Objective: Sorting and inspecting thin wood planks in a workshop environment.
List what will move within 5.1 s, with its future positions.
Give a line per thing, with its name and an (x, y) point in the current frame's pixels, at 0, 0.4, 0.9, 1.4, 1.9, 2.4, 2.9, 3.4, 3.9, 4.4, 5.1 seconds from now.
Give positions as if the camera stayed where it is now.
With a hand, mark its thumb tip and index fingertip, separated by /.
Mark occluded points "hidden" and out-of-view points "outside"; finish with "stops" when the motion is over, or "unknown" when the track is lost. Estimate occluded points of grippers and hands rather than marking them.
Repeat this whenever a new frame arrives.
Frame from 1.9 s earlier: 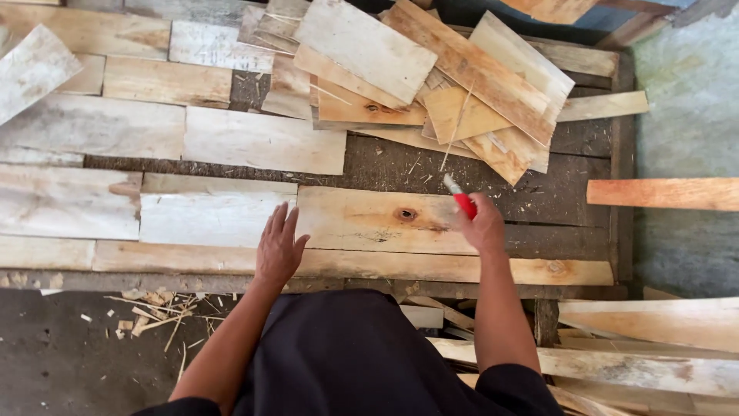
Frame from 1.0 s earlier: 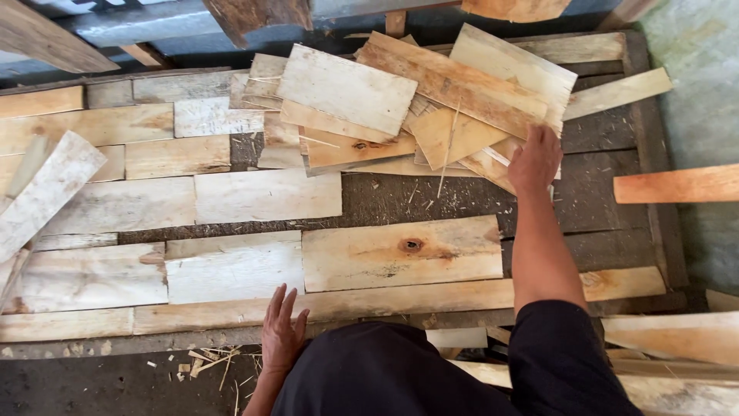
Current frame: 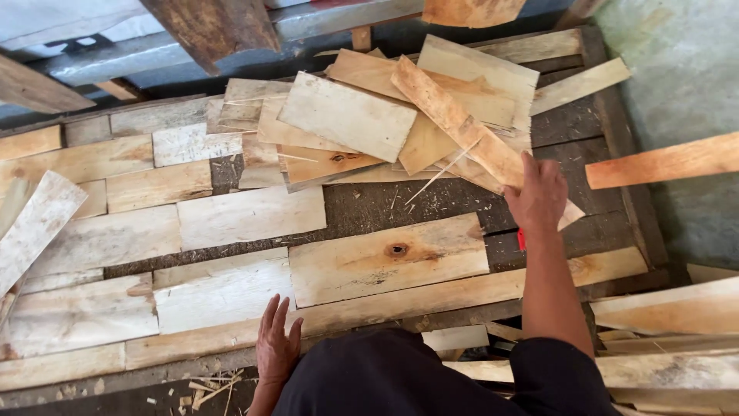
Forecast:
long narrow orange wood strip: (485, 141) (667, 137) (730, 212) (732, 201) (637, 208) stops
whitish rectangular veneer sheet: (348, 117) (348, 117) (348, 117) (348, 117) (348, 117) (348, 117) (319, 105) (288, 223) (303, 234) (303, 231) (287, 238)
long orange veneer sheet: (410, 88) (410, 88) (410, 88) (410, 88) (410, 88) (410, 88) (410, 88) (410, 88) (396, 83) (332, 189) (321, 226)
short yellow veneer sheet: (427, 144) (427, 144) (427, 144) (427, 144) (427, 144) (427, 144) (427, 144) (427, 144) (427, 144) (427, 144) (440, 122)
left hand: (299, 321)/(285, 298) (297, 320)/(284, 296) (295, 319)/(283, 296) (297, 324)/(286, 301) (297, 323)/(284, 303) (293, 323)/(279, 303) (310, 281)/(295, 260) (303, 226)/(296, 219) (311, 239)/(305, 233) (322, 230)/(323, 227) (324, 237)/(319, 229)
right hand: (505, 189)/(524, 157) (558, 201)/(571, 192) (649, 222)/(665, 223) (654, 213)/(665, 216) (599, 209)/(638, 217) (371, 166)/(377, 113) (376, 138)/(368, 126) (373, 189)/(369, 165) (449, 110)/(444, 98) (387, 191)/(374, 177) (421, 177)/(411, 126)

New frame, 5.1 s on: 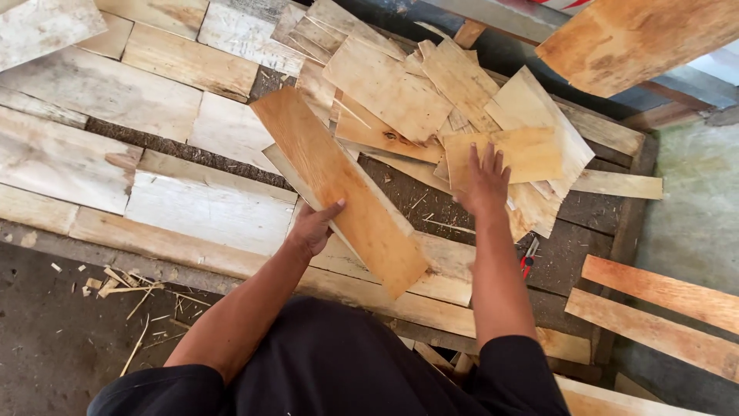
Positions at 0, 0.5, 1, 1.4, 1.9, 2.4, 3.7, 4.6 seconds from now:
whitish rectangular veneer sheet: (303, 185) (299, 179) (312, 170) (284, 168) (254, 169) (246, 174) (274, 173) hidden
long orange veneer sheet: (341, 191) (343, 199) (342, 162) (326, 181) (316, 199) (310, 202) (326, 203) (339, 293)
short yellow veneer sheet: (505, 157) (500, 158) (398, 200) (377, 208) (351, 202) (346, 197) (352, 214) hidden
wide cream veneer sheet: (540, 116) (540, 116) (540, 116) (540, 116) (546, 122) (551, 111) (451, 125) (337, 212)
left hand: (341, 203)/(336, 192) (345, 210)/(342, 201) (350, 199)/(362, 196) (332, 197)/(341, 192) (305, 194)/(313, 186) (300, 195)/(306, 191) (313, 201)/(323, 196) (319, 226)/(325, 213)
right hand: (455, 195)/(473, 144) (460, 190)/(471, 147) (367, 192)/(383, 167) (350, 213)/(350, 194) (512, 143)/(529, 119) (531, 128)/(522, 94) (503, 158)/(503, 162) (358, 222)/(369, 193)

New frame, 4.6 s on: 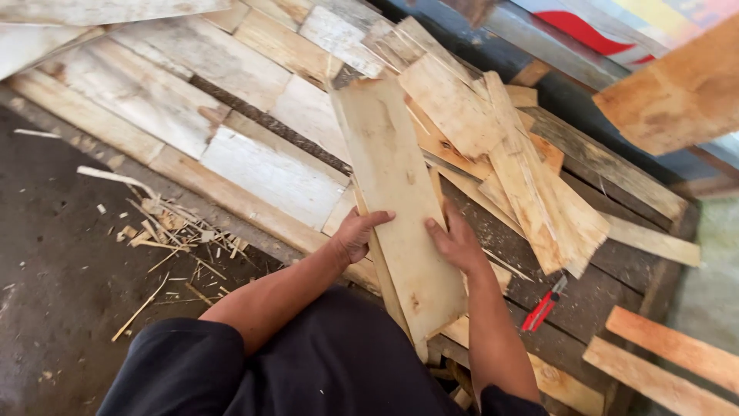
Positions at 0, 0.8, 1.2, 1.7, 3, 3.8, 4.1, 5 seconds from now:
wide cream veneer sheet: (398, 208) (192, 112) outside outside stops
long stained yellowish veneer sheet: (533, 185) (533, 185) (533, 185) (533, 185) (533, 185) (570, 176) (609, 198) (452, 220)
narrow splintered wood strip: (516, 150) (516, 150) (516, 150) (516, 150) (575, 136) (607, 123) (709, 141) (623, 181)
left hand: (391, 216)/(394, 205) (230, 136)/(233, 140) (99, 39)/(107, 44) (113, 57)/(136, 77) (395, 199)/(389, 195) (400, 200)/(391, 196) (413, 207)/(406, 204) (430, 218)/(435, 215)
right hand: (427, 221)/(440, 198) (487, 224)/(508, 202) (463, 276)/(471, 261) (450, 284)/(459, 275) (555, 205)/(584, 188) (584, 208)/(599, 206) (630, 239)/(641, 226) (549, 271)/(560, 260)

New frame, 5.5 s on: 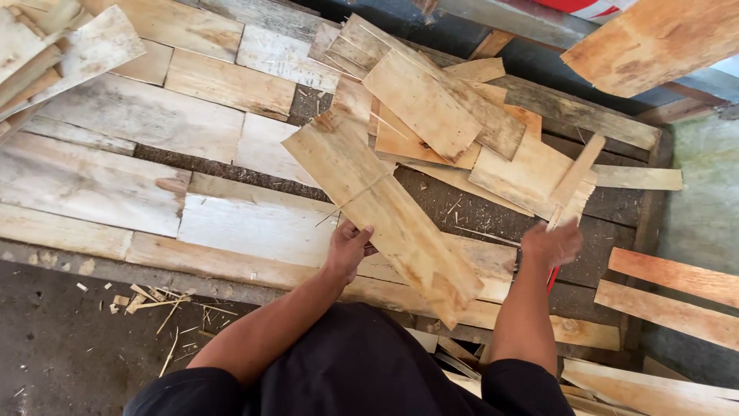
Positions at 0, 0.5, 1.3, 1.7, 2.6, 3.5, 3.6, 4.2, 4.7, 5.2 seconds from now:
long stained yellowish veneer sheet: (381, 214) (382, 215) (420, 205) (431, 204) (343, 221) (335, 225) (335, 226) (270, 177) (267, 184) (266, 186)
narrow splintered wood strip: (576, 179) (548, 224) stops
tan rectangular veneer sheet: (421, 104) (407, 98) (519, 144) (479, 191) (334, 212) (326, 217) (328, 215) hidden hidden hidden
knotted orange veneer sheet: (425, 148) (425, 148) (425, 148) (425, 148) (409, 138) (427, 126) (435, 125) (403, 211) (398, 210) (397, 208)
pale ragged-ended veneer sheet: hidden hidden hidden hidden (397, 103) (397, 99) (386, 97) (325, 152) (339, 166) (328, 163)
long gray-stained wood strip: (468, 184) (468, 184) (468, 184) (468, 184) (468, 184) (521, 183) (529, 177) (464, 235) (460, 242) (464, 241)
left hand: (372, 227)/(375, 221) (375, 225)/(376, 213) (414, 218)/(406, 190) (424, 228)/(411, 187) (323, 210)/(326, 207) (311, 211)/(313, 210) (316, 211)/(320, 209) (326, 213)/(333, 204) (312, 216)/(323, 208) (269, 223)/(320, 199)
right hand: (541, 223)/(566, 218) (418, 139)/(448, 87) (551, 178)/(546, 161) (509, 213)/(507, 189) (413, 189)/(413, 128) (452, 148)/(432, 124) (463, 147)/(440, 122) (385, 231)/(370, 203) (379, 228)/(386, 203) (395, 214)/(385, 194)

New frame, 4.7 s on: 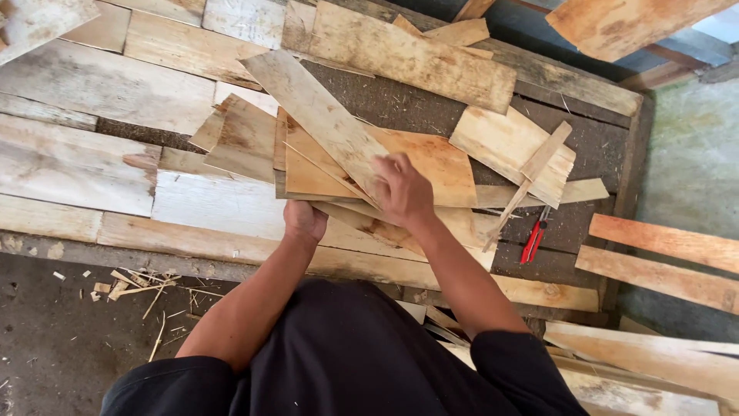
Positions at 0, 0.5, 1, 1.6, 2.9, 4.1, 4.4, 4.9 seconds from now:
long stained yellowish veneer sheet: (248, 144) (247, 144) (330, 199) (341, 193) (333, 175) (264, 181) (279, 181) hidden
knotted orange veneer sheet: (387, 165) (405, 163) (402, 166) (382, 166) (335, 125) (374, 119) (288, 143) (264, 192)
pale ragged-ended veneer sheet: (323, 121) (312, 117) (344, 132) (344, 130) (333, 86) (394, 68) (303, 88) (281, 135)
long gray-stained wood strip: (450, 196) (464, 193) (481, 194) (460, 194) (434, 183) (388, 214) (395, 210) (413, 216)
left hand: (298, 177)/(309, 170) (253, 181)/(305, 157) (257, 172)/(308, 152) (259, 164)/(315, 151) (342, 160)/(332, 156) (274, 192)/(280, 188) (286, 183)/(291, 177) (286, 173)/(304, 164)
right hand: (368, 184)/(374, 159) (384, 170)/(373, 150) (404, 202)/(402, 159) (410, 175)/(403, 158) (418, 132)/(380, 111) (443, 132)/(448, 116) (396, 138)/(392, 131) (344, 207)/(341, 171)

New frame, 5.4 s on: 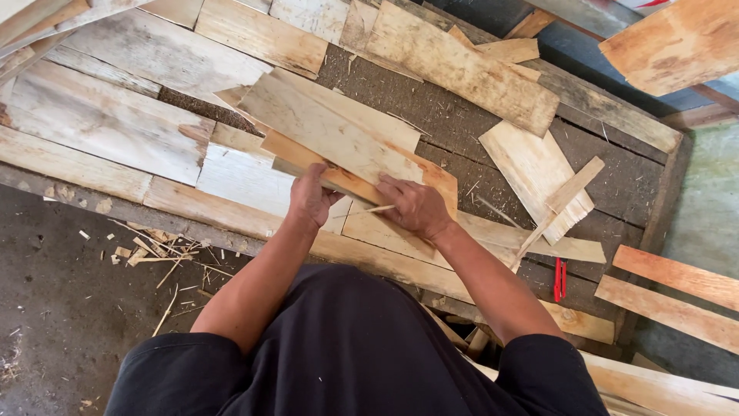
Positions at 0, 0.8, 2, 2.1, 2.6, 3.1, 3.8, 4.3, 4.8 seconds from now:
long stained yellowish veneer sheet: hidden (324, 214) (283, 209) (283, 210) (289, 215) hidden hidden hidden hidden
knotted orange veneer sheet: (358, 173) (302, 165) (281, 151) (279, 157) (286, 163) (333, 173) (234, 160) (12, 102) (55, 36)
pale ragged-ended veneer sheet: (329, 131) (268, 118) (274, 107) (268, 113) (270, 108) (316, 91) (154, 97) outside (5, 3)
long gray-stained wood strip: (456, 222) (427, 214) (385, 159) (416, 131) (446, 123) (399, 106) stops
left hand: (324, 163)/(331, 162) (246, 155)/(256, 146) (221, 165)/(248, 154) (233, 158)/(252, 157) (261, 162)/(253, 158) (303, 157)/(300, 151) (205, 146)/(211, 140) outside/(15, 78) outside/(36, 82)
right hand: (377, 208)/(379, 184) (444, 243)/(447, 197) (448, 227)/(443, 227) (466, 208)/(463, 210) (486, 185)/(498, 177) (371, 140)/(378, 99) (405, 124)/(425, 81) (447, 258)/(455, 242) (451, 277)/(458, 268)

